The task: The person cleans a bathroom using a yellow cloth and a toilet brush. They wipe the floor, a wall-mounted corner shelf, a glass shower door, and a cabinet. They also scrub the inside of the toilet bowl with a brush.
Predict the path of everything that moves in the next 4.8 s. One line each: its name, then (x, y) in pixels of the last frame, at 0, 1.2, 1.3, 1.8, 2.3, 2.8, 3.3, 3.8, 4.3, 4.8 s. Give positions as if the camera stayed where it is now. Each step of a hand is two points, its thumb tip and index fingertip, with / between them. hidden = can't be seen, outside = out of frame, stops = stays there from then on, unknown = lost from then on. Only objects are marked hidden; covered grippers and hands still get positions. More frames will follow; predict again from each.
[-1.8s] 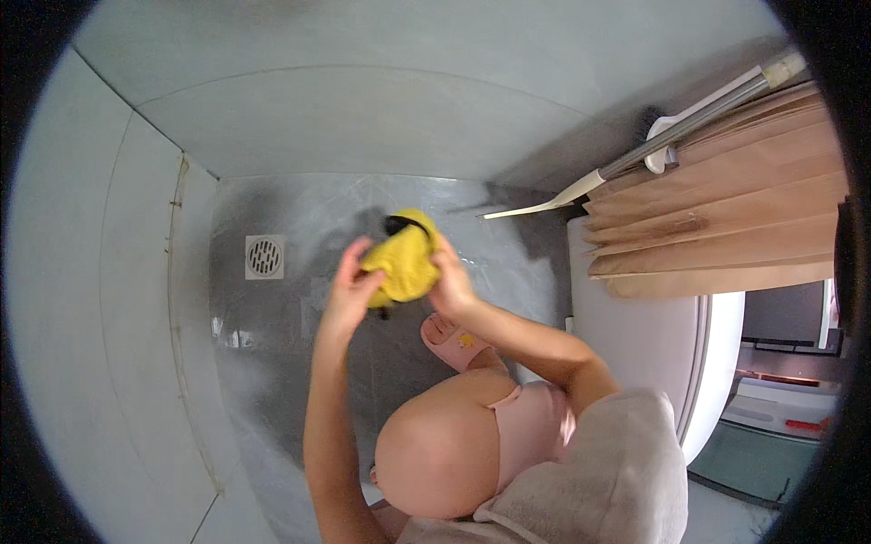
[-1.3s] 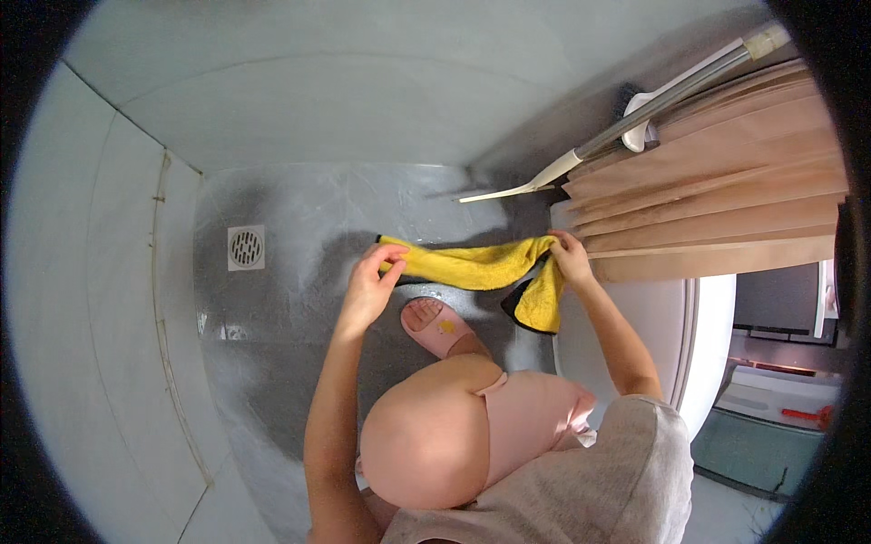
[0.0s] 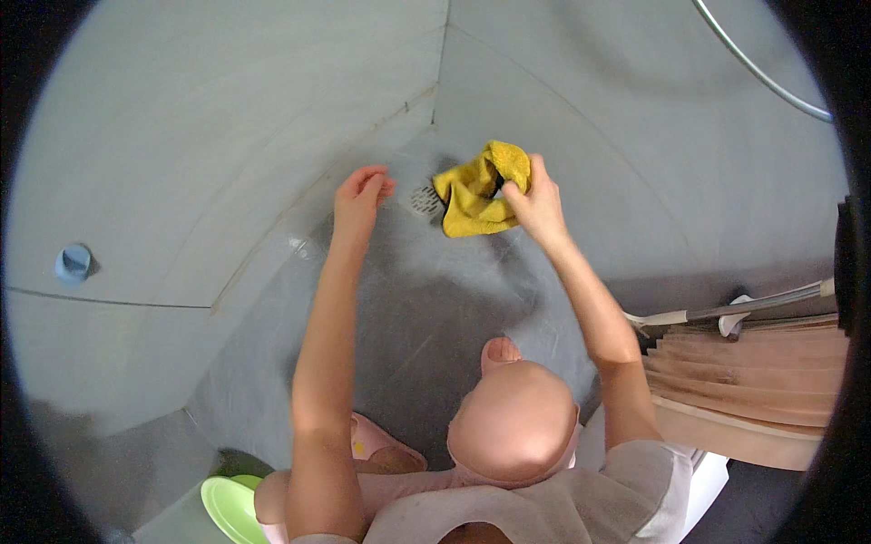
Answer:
yellow cloth with black trim: (480, 190) (426, 209) (434, 205) (464, 233) (458, 195) (456, 212) (448, 249) (449, 219) (434, 188) (457, 196)
left hand: (385, 178)/(389, 169) (406, 152)/(380, 137) (404, 175)/(374, 147) (419, 195)/(420, 184) (460, 234)/(467, 222) (417, 206)/(444, 212) (462, 208)/(415, 194) (411, 216)/(411, 203) (451, 205)/(442, 207) (478, 207)/(474, 212)
right hand: (502, 183)/(516, 166) (428, 242)/(421, 210) (447, 230)/(431, 219) (507, 275)/(489, 251) (475, 187)/(468, 165) (465, 233)/(474, 228) (476, 239)/(450, 308) (475, 240)/(456, 189) (451, 168)/(428, 150) (457, 171)/(453, 159)

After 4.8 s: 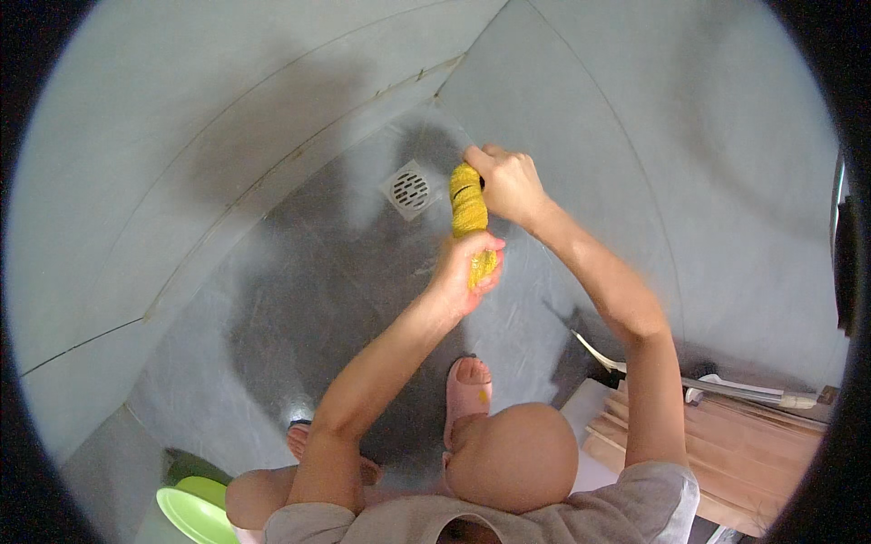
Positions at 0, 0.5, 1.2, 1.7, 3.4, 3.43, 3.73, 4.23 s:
yellow cloth with black trim: (468, 211) (442, 210) (467, 278) (459, 333) (422, 226) (417, 225) (448, 213) (475, 222)
left hand: (496, 236)/(487, 238) (460, 230)/(456, 227) (424, 275)/(428, 233) (425, 264)/(431, 293) (447, 251)/(431, 234) (442, 249)/(427, 233) (421, 218)/(421, 194) (411, 150)/(432, 176)
right hand: (472, 175)/(471, 159) (453, 184)/(452, 154) (484, 300)/(446, 312) (502, 387)/(472, 350) (428, 209)/(435, 192) (427, 208)/(433, 191) (480, 203)/(488, 185) (508, 264)/(531, 203)

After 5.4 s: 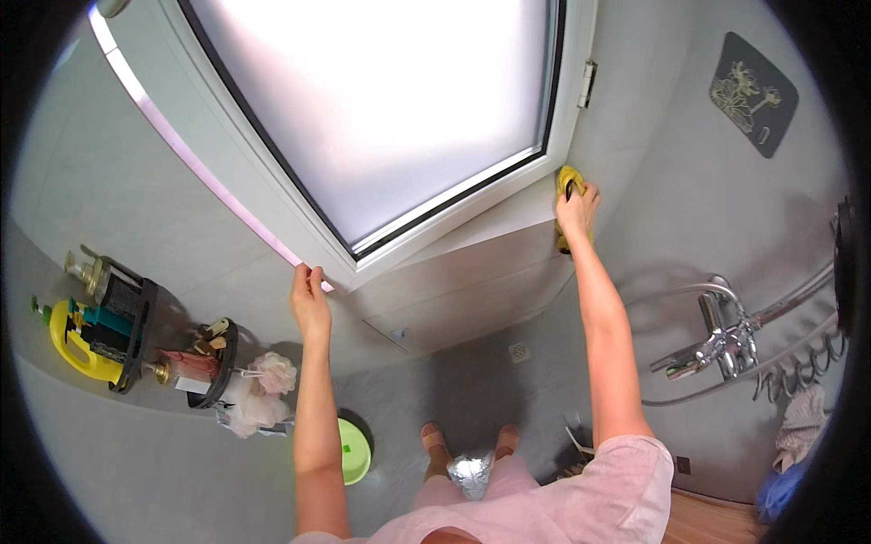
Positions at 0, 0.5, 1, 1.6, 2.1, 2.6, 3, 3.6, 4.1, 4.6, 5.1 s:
yellow cloth with black trim: (569, 193) (398, 277) (489, 306) (791, 426) (729, 418) (677, 399) (395, 400) (305, 420) (239, 431) (219, 378) (269, 380)
frosted glass window sash: (381, 88) (371, 85) (428, 53) (694, 98) (719, 100) (659, 178) stops
white pump bottle with gold top: (184, 377) (184, 377) (184, 377) (184, 377) (184, 377) (184, 377) (184, 377) (184, 377) (184, 377) (179, 377) (193, 394)
reddish-pink squeeze tube: (192, 362) (192, 362) (192, 362) (192, 362) (192, 362) (192, 362) (192, 362) (192, 362) (192, 362) (184, 354) (237, 354)
left hand: (314, 270)/(314, 276) (311, 269)/(308, 280) (364, 314)/(356, 323) (594, 403)/(587, 388) (689, 382)/(675, 364) (651, 340)/(649, 336) (354, 389)/(354, 383) (291, 424)/(289, 414) (212, 408)/(217, 399) (194, 368)/(171, 372) (220, 384)/(191, 377)
right hand: (558, 194)/(568, 191) (395, 295)/(398, 282) (501, 306)/(528, 286) unknown

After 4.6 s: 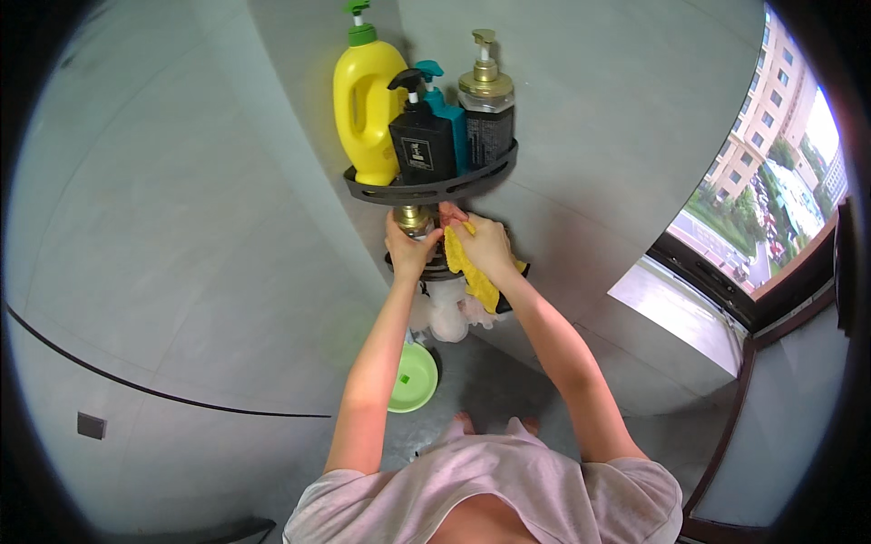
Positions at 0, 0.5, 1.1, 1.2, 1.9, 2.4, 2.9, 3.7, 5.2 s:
yellow cloth with black trim: (472, 269) (569, 330) (687, 332) (685, 331) (681, 342) (513, 305) (433, 290) (468, 292) (454, 275)
white pump bottle with gold top: (412, 224) (463, 269) (667, 272) (668, 269) (663, 281) stops
reddish-pink squeeze tube: (453, 218) (555, 284) (697, 285) (696, 283) (699, 301) stops
left hand: (434, 232)/(400, 211) (491, 283)/(465, 249) (671, 293)/(663, 258) (671, 293)/(661, 255) (556, 336)/(552, 317) (499, 345)/(489, 308) (417, 291)/(421, 282) (477, 305)/(465, 285) (480, 327)/(454, 305)
right hand: (455, 224)/(462, 221) (582, 290)/(578, 276) (711, 293)/(707, 287) (710, 295)/(706, 289) (725, 311)/(740, 306) (540, 268)/(537, 258) (420, 227)/(438, 214) (440, 265)/(443, 263) (453, 300)/(439, 282)

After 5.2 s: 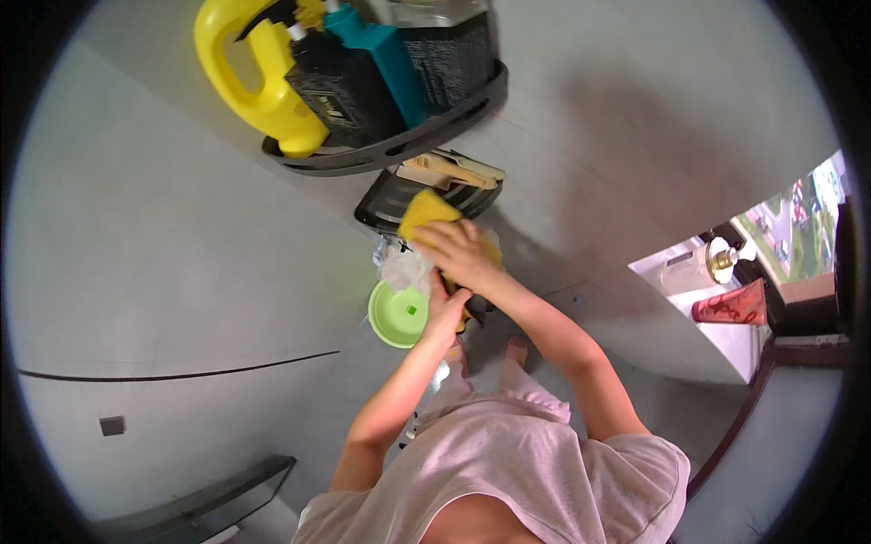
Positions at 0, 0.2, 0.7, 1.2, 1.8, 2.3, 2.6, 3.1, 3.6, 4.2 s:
yellow cloth with black trim: (438, 228) (435, 246) (452, 262) (484, 261) (486, 195) (478, 193) (465, 201) (458, 198) (482, 192) (477, 204)
bunch of wooden combs: (450, 170) (450, 170) (450, 170) (435, 182) (325, 264) (337, 278) (341, 285) stops
left hand: (470, 290)/(443, 259) (451, 309)/(432, 276) (434, 217)/(425, 202) (446, 191)/(462, 163) (339, 277)/(323, 257) (355, 286)/(337, 271) (357, 290)/(341, 270) (348, 293)/(332, 276) stops
right hand: (436, 261)/(416, 243) (450, 252)/(447, 233) (471, 257)/(476, 219) (500, 236)/(510, 215) (429, 169)/(428, 147) (419, 180)/(405, 166) (438, 184)/(419, 177) (423, 192)/(401, 193) (450, 200)/(437, 198) (444, 205)/(441, 209)

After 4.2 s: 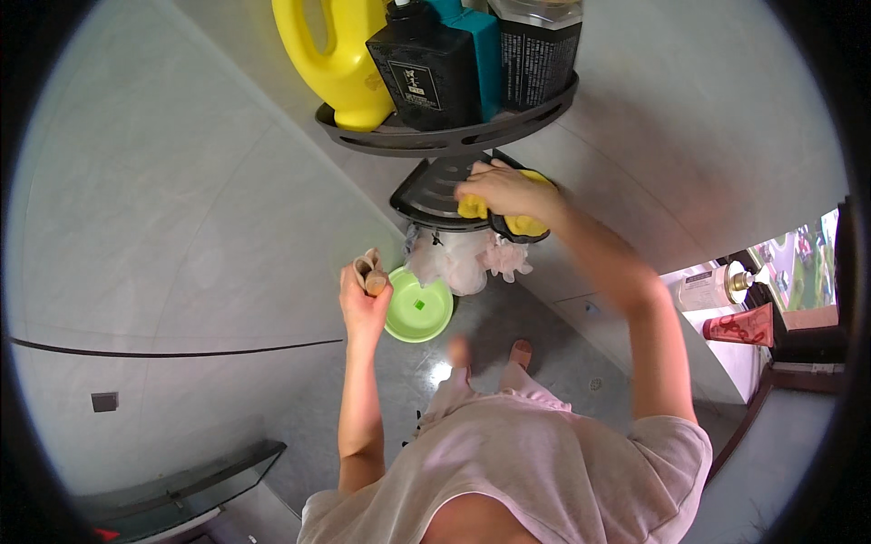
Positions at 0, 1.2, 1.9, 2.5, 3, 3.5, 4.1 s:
yellow cloth with black trim: (514, 204) (517, 215) (496, 226) (536, 260) (669, 383) (692, 367) (676, 363)
white pump bottle with gold top: (712, 287) (712, 287) (712, 287) (712, 287) (712, 287) (710, 294) (446, 197)
reddish-pink squeeze tube: (740, 326) (740, 326) (740, 326) (740, 326) (740, 326) (739, 318) (718, 322)
bunch of wooden combs: (369, 272) (452, 225) (489, 170) (514, 179) stops
left hand: (383, 279)/(368, 264) (454, 236)/(467, 207) (492, 178)/(506, 163) (486, 201)/(523, 168) (672, 319)/(701, 280) (706, 321)/(719, 273) (486, 210)/(420, 177)
right hand: (482, 202)/(478, 205) (504, 184)/(508, 182) (497, 236)/(509, 206) (546, 259)/(549, 232) (704, 383)/(694, 360) (722, 337)/(744, 332) (711, 327)/(712, 322)

